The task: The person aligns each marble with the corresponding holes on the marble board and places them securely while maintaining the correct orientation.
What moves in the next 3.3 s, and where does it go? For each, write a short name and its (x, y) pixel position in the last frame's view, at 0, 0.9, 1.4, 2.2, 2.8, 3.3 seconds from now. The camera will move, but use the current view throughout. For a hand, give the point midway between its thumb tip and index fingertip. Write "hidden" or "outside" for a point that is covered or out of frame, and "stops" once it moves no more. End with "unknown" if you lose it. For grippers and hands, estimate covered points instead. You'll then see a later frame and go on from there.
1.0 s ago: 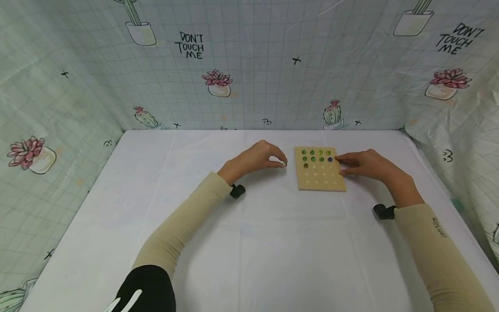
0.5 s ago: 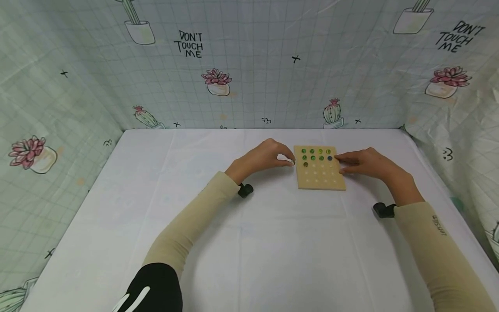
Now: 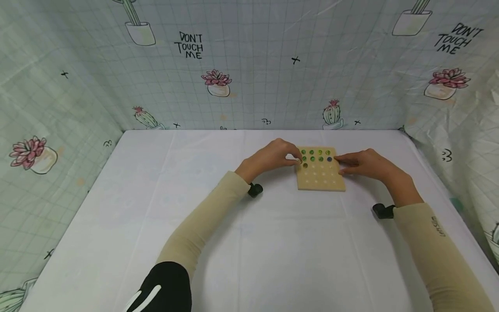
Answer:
left hand: (299, 164) (312, 163) (316, 164) (315, 165) (309, 163) (281, 157)

